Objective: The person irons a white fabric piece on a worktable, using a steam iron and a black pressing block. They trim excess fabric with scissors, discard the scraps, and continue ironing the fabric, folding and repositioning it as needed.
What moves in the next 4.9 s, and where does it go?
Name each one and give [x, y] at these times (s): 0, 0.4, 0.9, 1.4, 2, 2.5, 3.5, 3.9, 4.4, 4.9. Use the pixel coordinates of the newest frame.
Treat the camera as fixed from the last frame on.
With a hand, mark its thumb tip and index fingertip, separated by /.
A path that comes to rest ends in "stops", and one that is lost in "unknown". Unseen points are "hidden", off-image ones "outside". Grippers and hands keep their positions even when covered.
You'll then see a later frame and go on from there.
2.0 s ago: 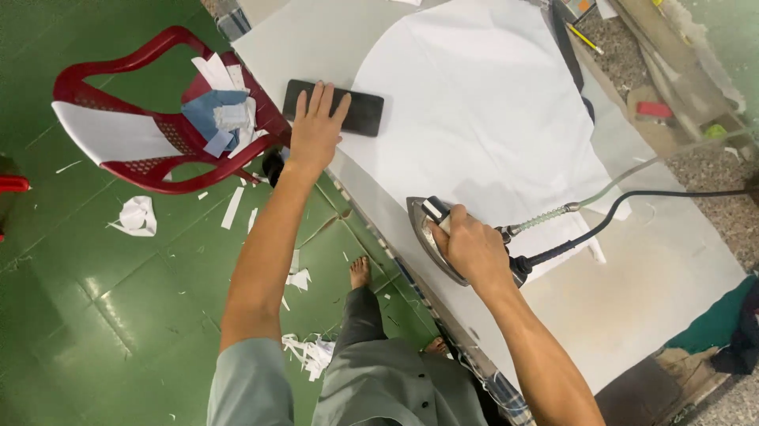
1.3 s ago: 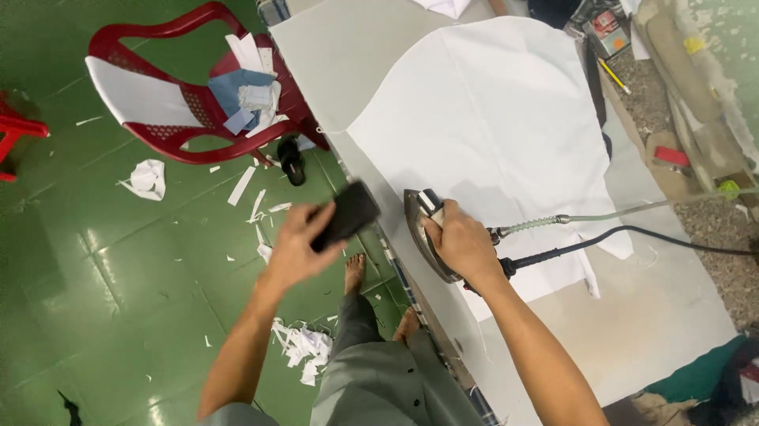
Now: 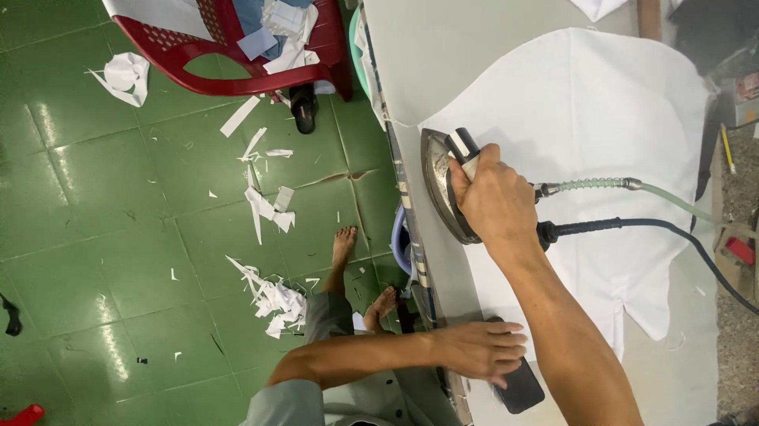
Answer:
steam iron: [468, 193] [466, 192] [465, 203] [445, 156] [441, 149] [444, 150] [449, 163] [434, 133] [414, 88] [423, 84]
black pressing block: [508, 369] [502, 362] [502, 362] [502, 362] [502, 362] [502, 362] [506, 364] [477, 262] [463, 225] [460, 211]
left hand: [501, 386]/[512, 358] [380, 153]/[374, 141] [383, 119]/[382, 123] [373, 141]/[372, 143] [499, 244]/[508, 255] [467, 261]/[474, 266] [524, 377]/[547, 381] [509, 279]/[496, 286] [480, 260]/[480, 238] [480, 261]/[465, 246]
right hand: [452, 164]/[486, 173] [450, 161]/[482, 162] [446, 174]/[480, 178] [423, 131]/[461, 132] [414, 121]/[450, 110] [418, 117]/[452, 113] [424, 131]/[459, 129] [410, 110]/[440, 109] [385, 70]/[417, 66] [387, 66]/[418, 62]

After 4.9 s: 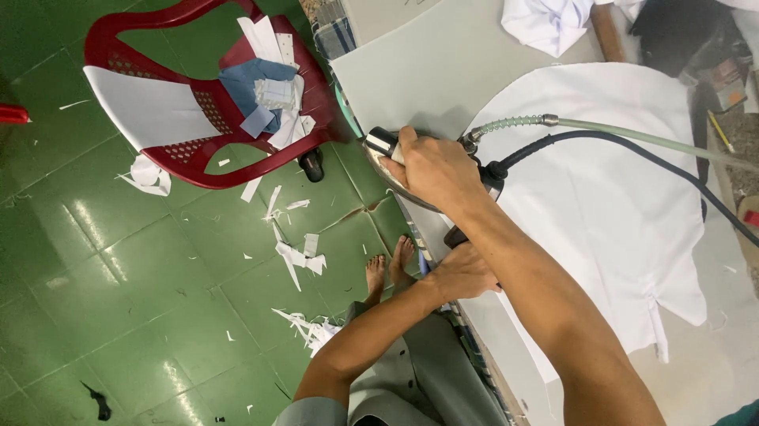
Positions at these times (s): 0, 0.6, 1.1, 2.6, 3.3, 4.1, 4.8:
steam iron: [421, 172] [428, 126] [551, 207] [504, 58] [543, 234] [558, 349] [556, 376]
black pressing block: [479, 246] [483, 227] [428, 151] [450, 180] [462, 175] [502, 266] [509, 281]
left hand: [509, 292]/[492, 279] [496, 243]/[495, 233] [437, 173]/[449, 138] [448, 206]/[479, 186] [456, 196]/[482, 175] [479, 278]/[513, 288] [485, 292]/[513, 302]
right hand: [388, 166]/[412, 153] [383, 131]/[405, 113] [535, 190]/[572, 185] [471, 29]/[497, 31] [544, 197]/[551, 216] [593, 337]/[577, 355] [603, 381]/[577, 394]

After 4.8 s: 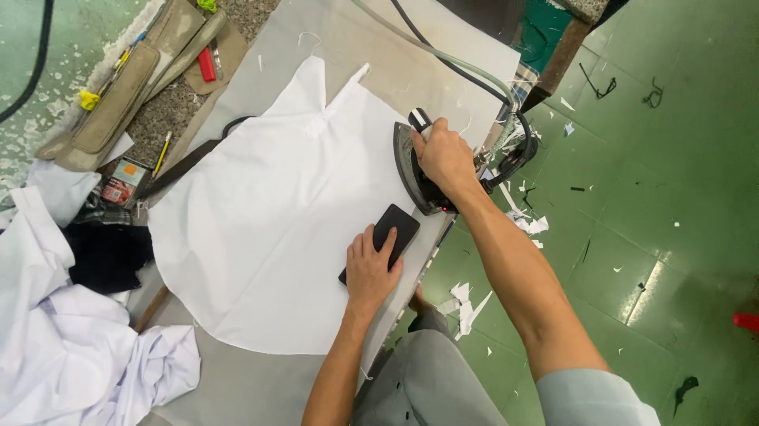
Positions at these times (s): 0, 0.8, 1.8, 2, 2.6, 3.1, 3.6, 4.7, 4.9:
steam iron: [432, 168] [443, 141] [420, 53] [420, 58] [424, 61] [424, 58] [424, 58] [412, 148] [385, 243]
black pressing block: [379, 247] [379, 248] [411, 192] [342, 290] outside outside stops
white fabric piece: [291, 219] [291, 219] [291, 219] [291, 219] [291, 219] [305, 220] [337, 251] [323, 245] [323, 245]
left hand: [399, 254]/[394, 230] [400, 254]/[394, 228] [430, 200]/[421, 171] [365, 287]/[344, 269] [241, 408]/[207, 416] [315, 306]/[277, 312] [325, 329]/[288, 331] [374, 252]/[337, 251] [317, 352]/[283, 371]
right hand: [412, 135]/[435, 141] [429, 106]/[450, 110] [417, 35]/[417, 13] [446, 76]/[433, 25] [447, 78]/[436, 28] [415, 200]/[398, 170] [436, 216]/[419, 194] [408, 144]/[397, 119] [392, 259]/[368, 239]

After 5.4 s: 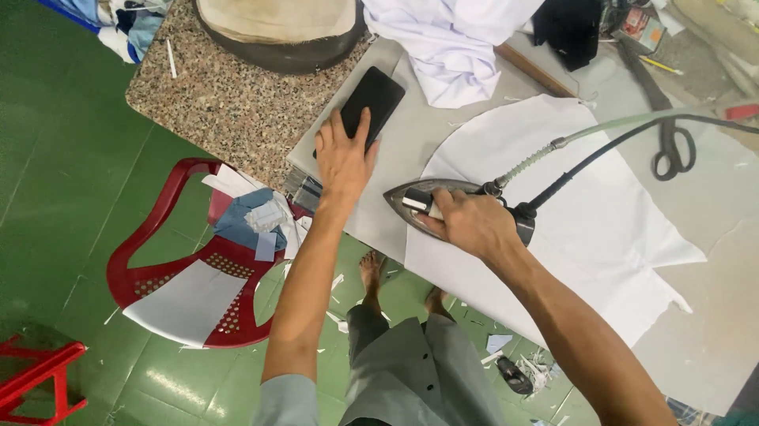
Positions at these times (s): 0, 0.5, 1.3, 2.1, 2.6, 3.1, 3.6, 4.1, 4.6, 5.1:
steam iron: [453, 213] [456, 221] [445, 160] [436, 140] [431, 132] [507, 205] [615, 313] [650, 342] [698, 384] [758, 324]
black pressing block: [361, 116] [411, 303] [446, 233] [445, 228] [445, 226] [426, 213] [509, 197] [510, 201] [592, 288] [574, 291]
left hand: [376, 141]/[364, 112] [417, 324]/[413, 292] [444, 253]/[463, 229] [453, 252]/[461, 222] [455, 249]/[462, 220] [426, 235]/[435, 207] [496, 215]/[521, 192] [496, 218]/[524, 193] [572, 309]/[603, 286] [559, 306]/[582, 287]
right hand: [425, 221]/[440, 195] [430, 224]/[439, 198] [409, 173]/[426, 152] [399, 151]/[417, 129] [392, 134]/[412, 117] [489, 180]/[512, 189] [627, 289]/[636, 303] [661, 329]/[673, 335] [715, 371]/[725, 377] [758, 346]/outside

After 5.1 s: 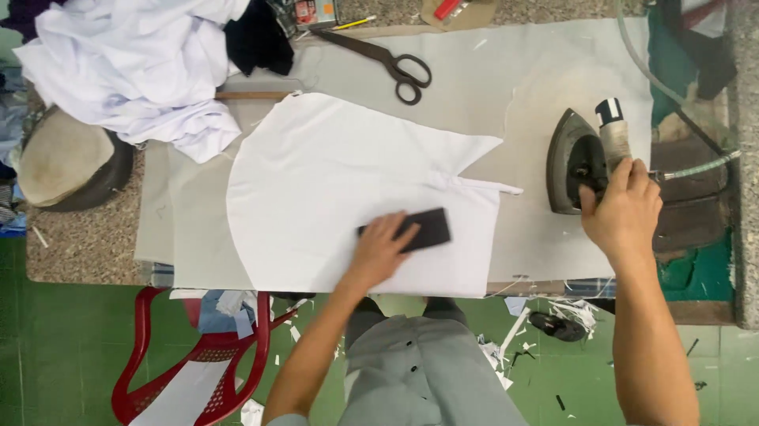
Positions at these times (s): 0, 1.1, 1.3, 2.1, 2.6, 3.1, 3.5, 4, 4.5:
steam iron: [587, 166] [585, 169] [585, 169] [585, 169] [587, 165] [433, 223] [267, 235] [227, 229] [223, 229]
black pressing block: [406, 233] [173, 224] [173, 224] [173, 224] [173, 224] [170, 221] [156, 264] [286, 279] [285, 244]
white fabric piece: [356, 204] [356, 216] [349, 237] [345, 227] [331, 226] stops
left hand: [410, 253]/[415, 225] [292, 242]/[271, 216] [287, 263]/[266, 235] [359, 231]/[340, 202] [486, 290]/[484, 252] [220, 221]/[174, 207] [173, 263]/[144, 250] [308, 282]/[289, 264] [315, 245]/[293, 226]
right hand: [590, 188]/[629, 154] [428, 265]/[447, 237] [415, 293]/[432, 263] [563, 221]/[603, 201] [595, 141]/[609, 129] [415, 224]/[429, 193] [247, 269]/[239, 242] [195, 261]/[197, 238] [195, 260]/[195, 234]

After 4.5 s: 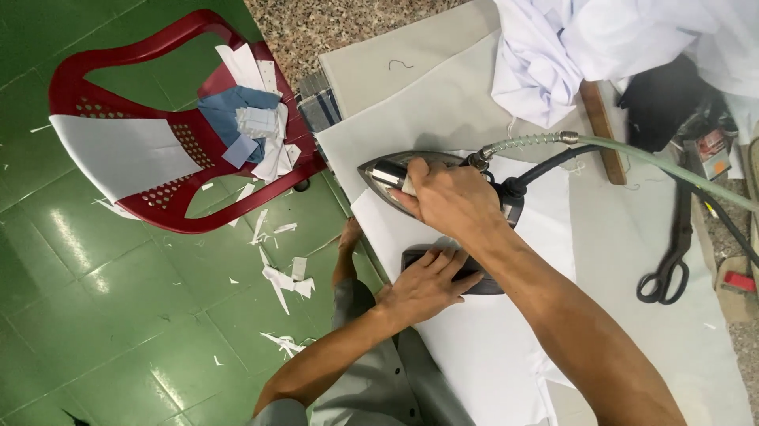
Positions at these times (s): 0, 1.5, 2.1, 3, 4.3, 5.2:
steam iron: [436, 193] [463, 115] [497, 276] outside [535, 414] [542, 408]
black pressing block: [453, 271] [450, 215] [467, 152] [507, 292] [525, 280] [518, 337]
left hand: [463, 297]/[482, 275] [456, 235]/[473, 216] [469, 179]/[492, 154] [498, 313]/[528, 318] [496, 299]/[550, 282] [504, 346]/[543, 357]
right hand: [397, 194]/[424, 174] [424, 124]/[451, 99] [482, 264]/[507, 253] outside [584, 424]/outside [591, 415]/outside

